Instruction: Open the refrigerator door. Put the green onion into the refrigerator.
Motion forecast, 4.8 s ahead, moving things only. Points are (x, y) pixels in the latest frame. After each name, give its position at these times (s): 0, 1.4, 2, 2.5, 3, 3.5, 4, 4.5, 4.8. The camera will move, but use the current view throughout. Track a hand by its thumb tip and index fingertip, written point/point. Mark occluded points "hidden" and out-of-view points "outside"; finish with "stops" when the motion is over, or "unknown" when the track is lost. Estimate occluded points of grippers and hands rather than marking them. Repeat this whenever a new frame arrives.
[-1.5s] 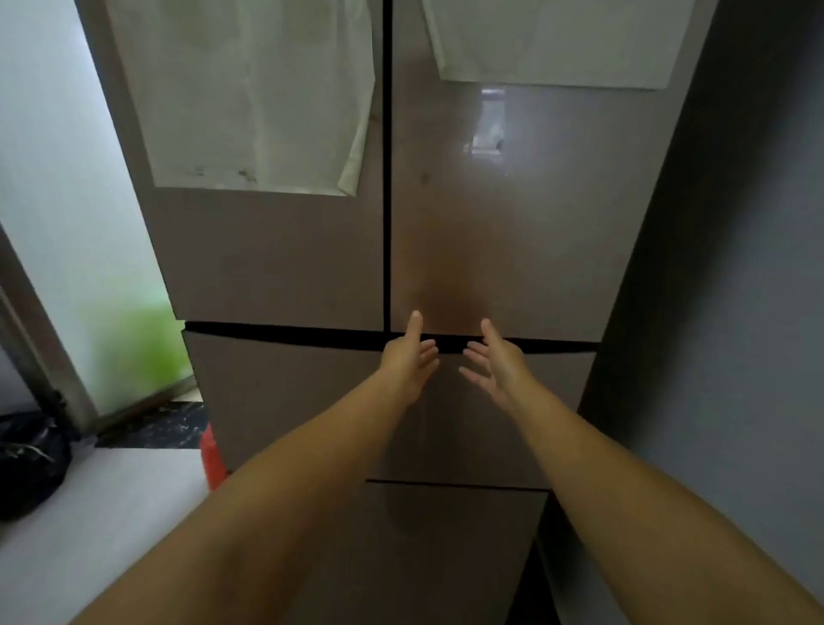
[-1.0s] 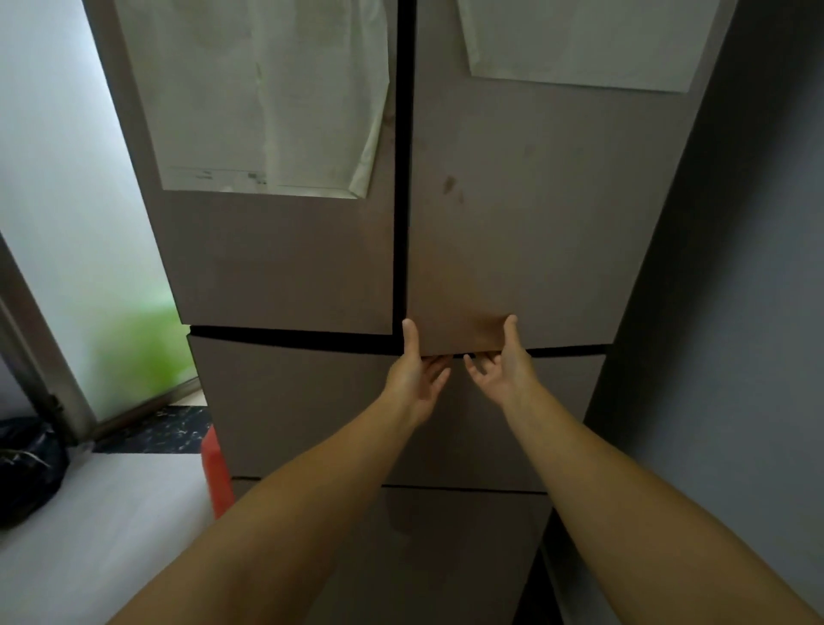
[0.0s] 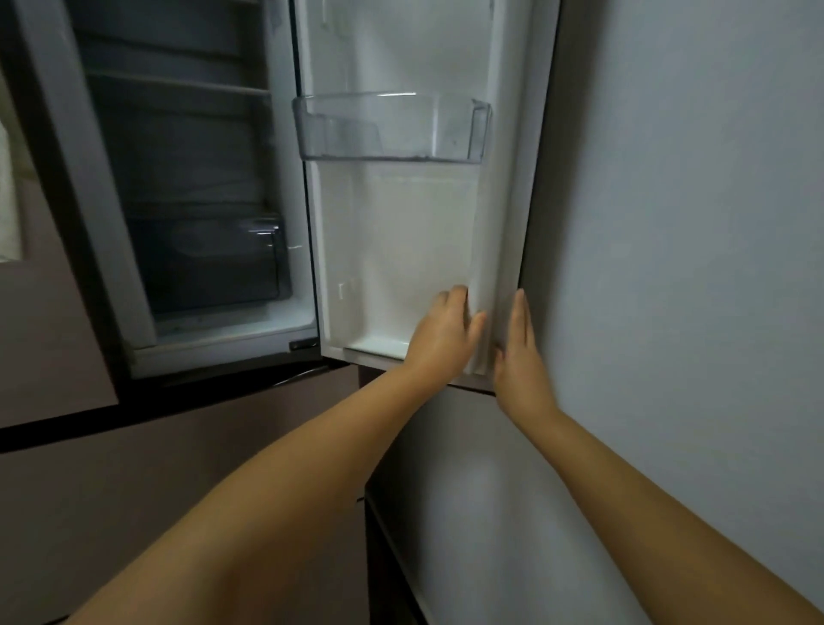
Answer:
right upper refrigerator door: (418, 180) (307, 256) hidden hidden hidden hidden hidden hidden hidden
left upper refrigerator door: (39, 296) outside hidden hidden hidden hidden hidden hidden hidden
left hand: (482, 308)/(468, 304) outside/(42, 413) outside unknown
right hand: (495, 341)/(522, 287) (43, 328)/(73, 264) outside outside unknown

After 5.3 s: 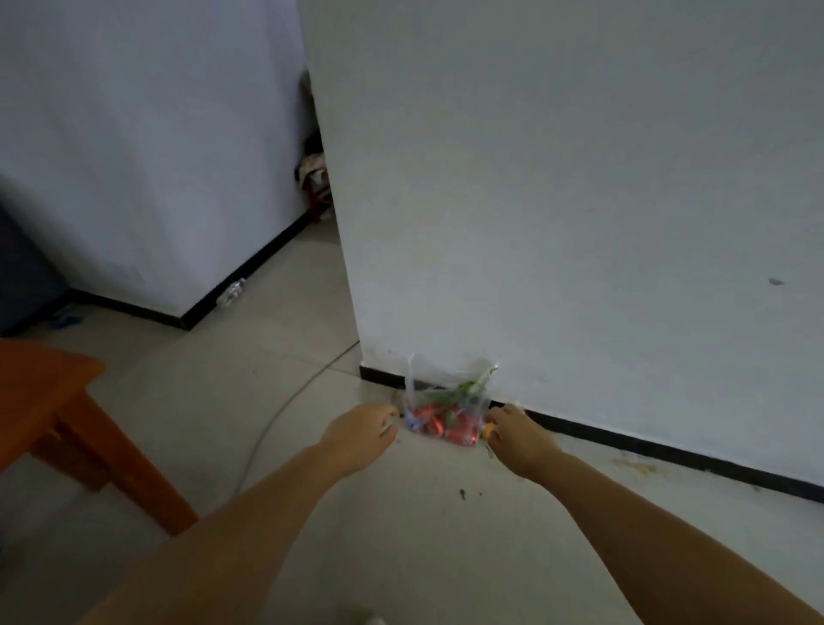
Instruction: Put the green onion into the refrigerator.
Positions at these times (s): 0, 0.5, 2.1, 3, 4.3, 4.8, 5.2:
long green onion bunch: (466, 389) (466, 389) (466, 389) (466, 389) (470, 410) (423, 389) (410, 345)
leafy cilantro bunch: (447, 396) (447, 396) (447, 396) (444, 404) (459, 398) (455, 397) (474, 370)
large clear plastic bag with soda cans: (445, 412) (445, 412) (433, 398) (429, 399) (435, 382) stops
left hand: (393, 422)/(394, 411) (423, 322)/(420, 326) (410, 401)/(408, 395) (409, 397)/(409, 381) (439, 387)/(443, 391) (416, 382)/(417, 381) (424, 331)/(426, 337)
right hand: (491, 431)/(484, 421) (483, 332)/(480, 331) (436, 428)/(436, 428) (435, 396)/(430, 388) (441, 396)/(442, 391) (445, 381)/(450, 381) (469, 345)/(470, 350)

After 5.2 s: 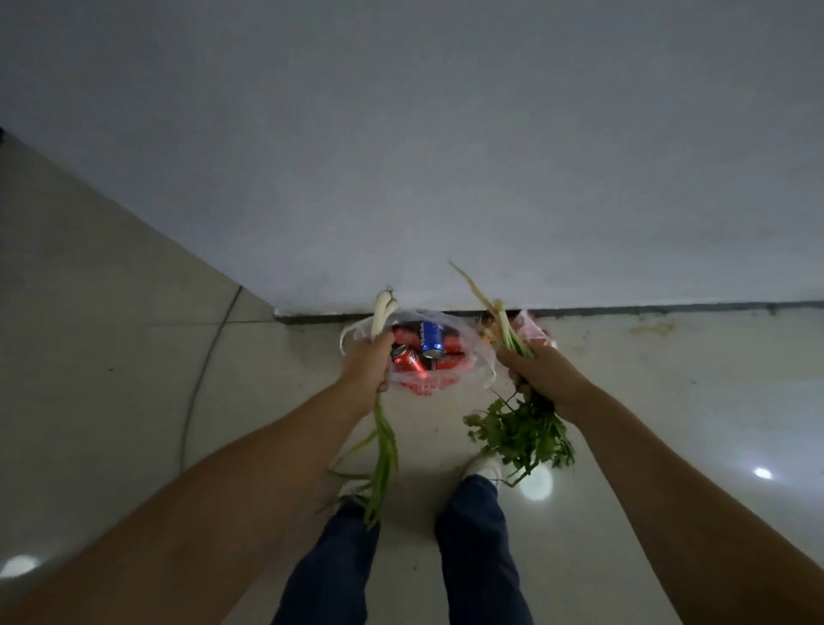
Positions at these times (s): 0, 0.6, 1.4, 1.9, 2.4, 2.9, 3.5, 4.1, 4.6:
leafy cilantro bunch: (521, 412) outside hidden hidden hidden hidden hidden hidden hidden
left hand: (390, 338)/(395, 342) outside unknown
right hand: (496, 354)/(499, 361) outside unknown

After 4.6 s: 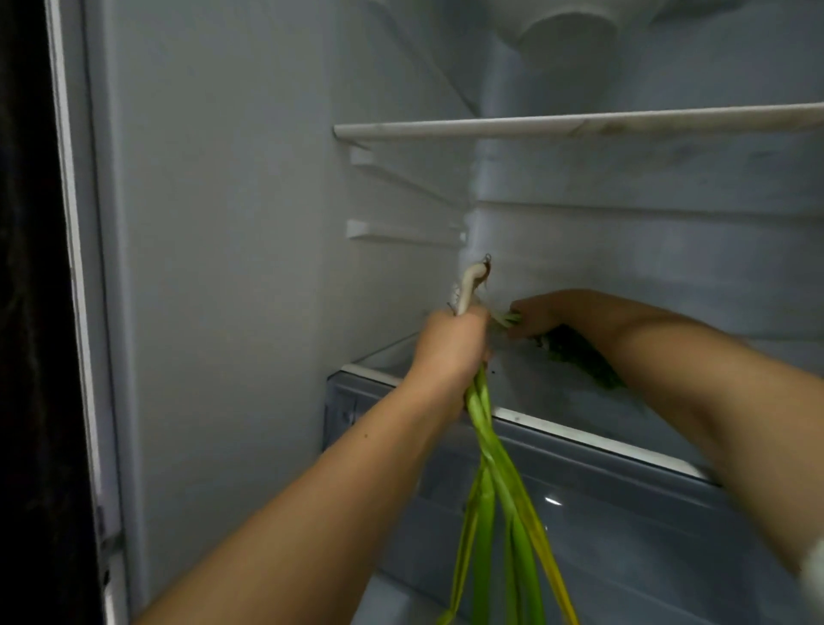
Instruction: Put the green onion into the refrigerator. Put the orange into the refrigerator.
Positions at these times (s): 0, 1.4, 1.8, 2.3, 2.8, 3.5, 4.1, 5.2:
long green onion bunch: (487, 432) (717, 290) (629, 298) (632, 349) (641, 369) (641, 369) (641, 369) hidden
left hand: (481, 314)/(480, 331) (631, 302)/(617, 287) (533, 307)/(509, 283) (538, 339)/(541, 322) (557, 291)/(555, 272) (415, 490)/(430, 426) unknown
right hand: (500, 336)/(514, 321) (724, 300)/(709, 294) (781, 302)/(776, 298) (730, 400)/(719, 350) (719, 321)/(712, 292) (798, 525)/(776, 450) unknown

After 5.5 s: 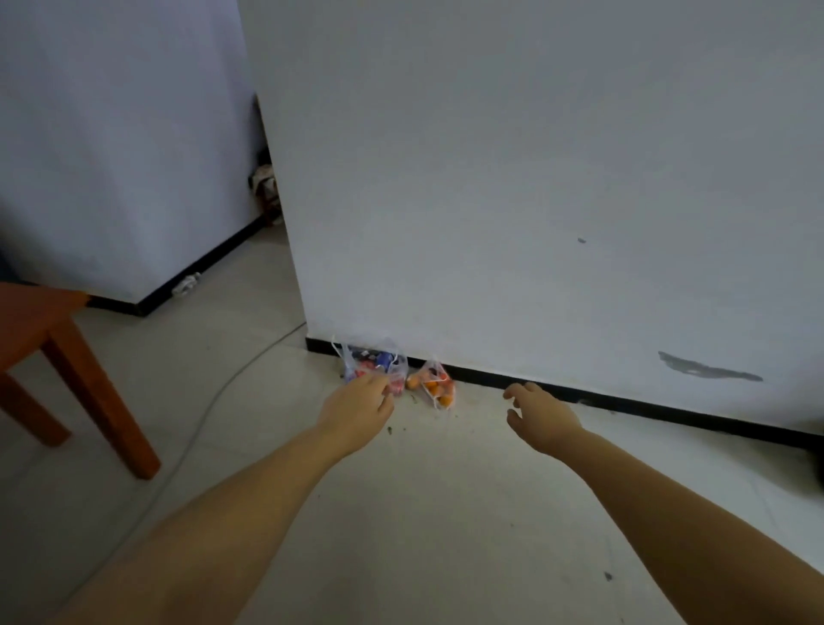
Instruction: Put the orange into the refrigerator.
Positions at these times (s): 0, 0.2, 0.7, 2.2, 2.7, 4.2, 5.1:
left hand: (388, 391)/(386, 385) (390, 338)/(385, 340) (406, 284)/(402, 289) (423, 384)/(423, 385) (433, 378)/(426, 380) (431, 374)/(428, 379) (418, 399)/(423, 389)
right hand: (507, 409)/(505, 392) (479, 358)/(476, 348) (468, 308)/(469, 304) (462, 407)/(463, 406) (484, 391)/(483, 389) (460, 388)/(459, 384) (426, 398)/(425, 389)

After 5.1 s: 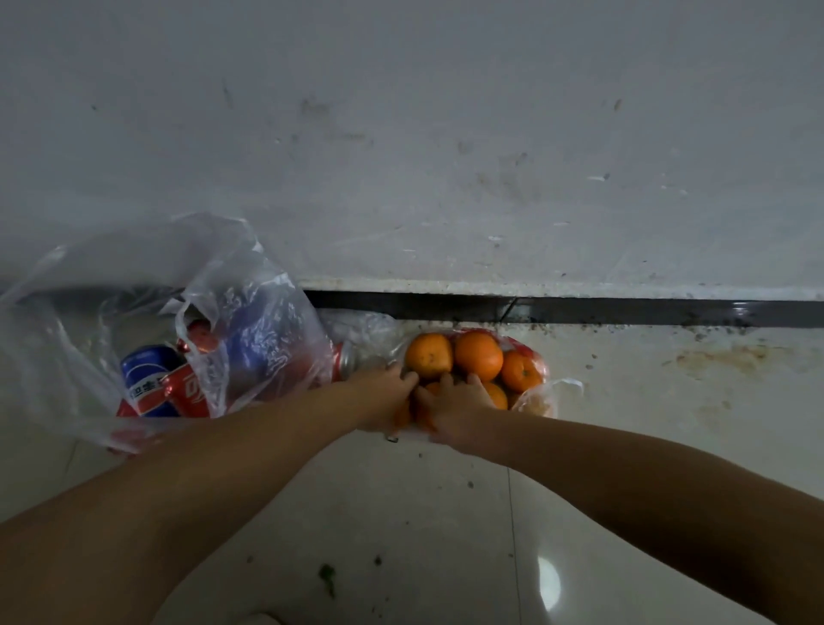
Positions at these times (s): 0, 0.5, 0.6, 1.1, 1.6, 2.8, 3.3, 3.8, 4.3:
orange: (394, 412) (407, 395) (423, 418) hidden hidden hidden hidden hidden hidden
orange: (433, 407) (498, 391) (523, 409) hidden hidden hidden hidden hidden hidden
left hand: (399, 428)/(410, 383) (436, 410)/(401, 373) (466, 446)/(417, 394) unknown
right hand: (429, 427)/(416, 383) (476, 421)/(499, 349) (501, 447)/(525, 358) unknown

